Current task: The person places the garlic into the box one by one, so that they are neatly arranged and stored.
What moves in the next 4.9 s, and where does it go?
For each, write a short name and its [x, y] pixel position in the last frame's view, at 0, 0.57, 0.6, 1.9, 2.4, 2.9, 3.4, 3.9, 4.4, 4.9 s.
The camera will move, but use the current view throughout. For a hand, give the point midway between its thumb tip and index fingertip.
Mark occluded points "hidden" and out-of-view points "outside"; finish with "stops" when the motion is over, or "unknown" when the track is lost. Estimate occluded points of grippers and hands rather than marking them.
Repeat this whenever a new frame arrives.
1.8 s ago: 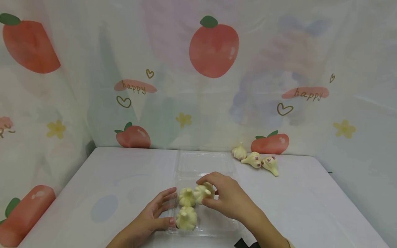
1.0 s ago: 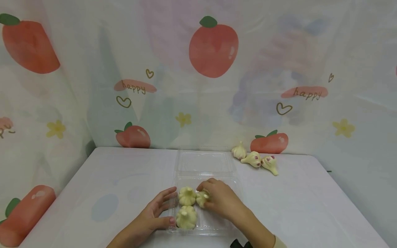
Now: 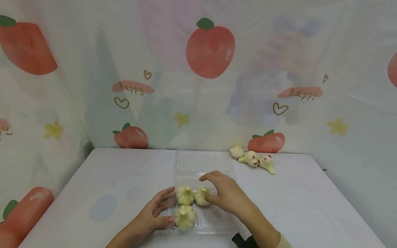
right hand: [210, 188] [218, 181] [219, 180] [254, 159] [259, 158] [264, 157] [270, 158] [270, 161] [268, 165] [267, 168]

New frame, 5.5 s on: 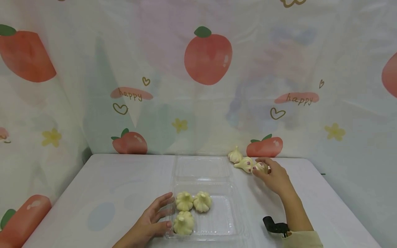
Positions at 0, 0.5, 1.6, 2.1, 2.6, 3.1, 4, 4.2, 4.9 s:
garlic bulb: [261, 168] [256, 167] [243, 169] [236, 172] [226, 181] [217, 196] [207, 218] [207, 218] [204, 222]
right hand: [261, 165] [258, 162] [244, 167] [236, 171] [227, 181] [218, 197] [206, 220] stops

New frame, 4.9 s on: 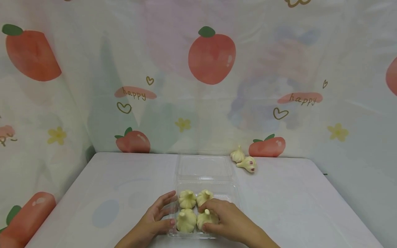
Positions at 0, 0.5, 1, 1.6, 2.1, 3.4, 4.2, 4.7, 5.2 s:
garlic bulb: [249, 164] [249, 164] [249, 164] [249, 164] [249, 164] [248, 164] [254, 169] [252, 173] [249, 169]
right hand: [207, 219] [208, 219] [218, 206] [231, 189] [241, 167] [250, 161] [256, 167] [255, 169] [251, 167]

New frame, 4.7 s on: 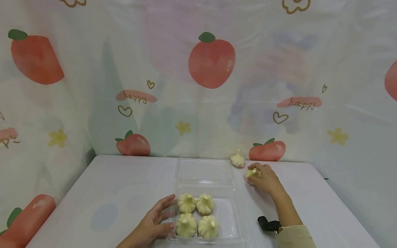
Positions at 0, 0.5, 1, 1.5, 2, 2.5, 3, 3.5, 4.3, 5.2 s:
garlic bulb: [252, 176] [248, 173] [246, 171] [243, 171] [241, 172] [236, 176] [231, 180] [228, 191] [225, 197] [223, 206]
right hand: [255, 172] [251, 170] [248, 168] [245, 169] [244, 169] [240, 173] [236, 178] [233, 189] [229, 198] [228, 204]

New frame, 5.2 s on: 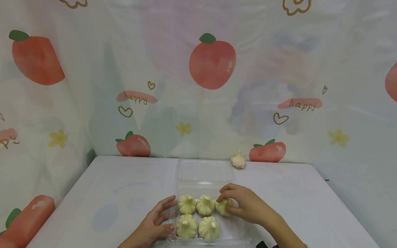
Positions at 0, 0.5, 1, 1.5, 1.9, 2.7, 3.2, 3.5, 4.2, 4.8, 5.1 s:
right hand: [229, 205] [229, 202] [233, 192] [240, 182] [243, 180] [248, 177] [250, 176] [253, 173] [256, 163] [252, 157] [250, 157]

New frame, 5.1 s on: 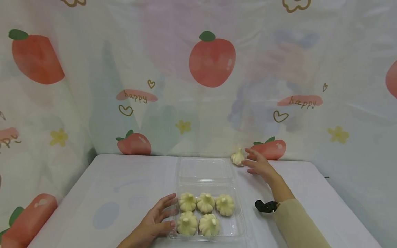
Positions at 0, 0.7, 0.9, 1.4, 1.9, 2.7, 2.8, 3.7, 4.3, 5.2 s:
garlic bulb: [238, 158] [237, 158] [237, 158] [237, 160] [238, 160] [243, 165] [243, 166] [238, 174] [231, 185] [226, 196]
right hand: [250, 155] [245, 154] [245, 154] [243, 155] [245, 155] [251, 163] [252, 165] [247, 174] [240, 185] [235, 195]

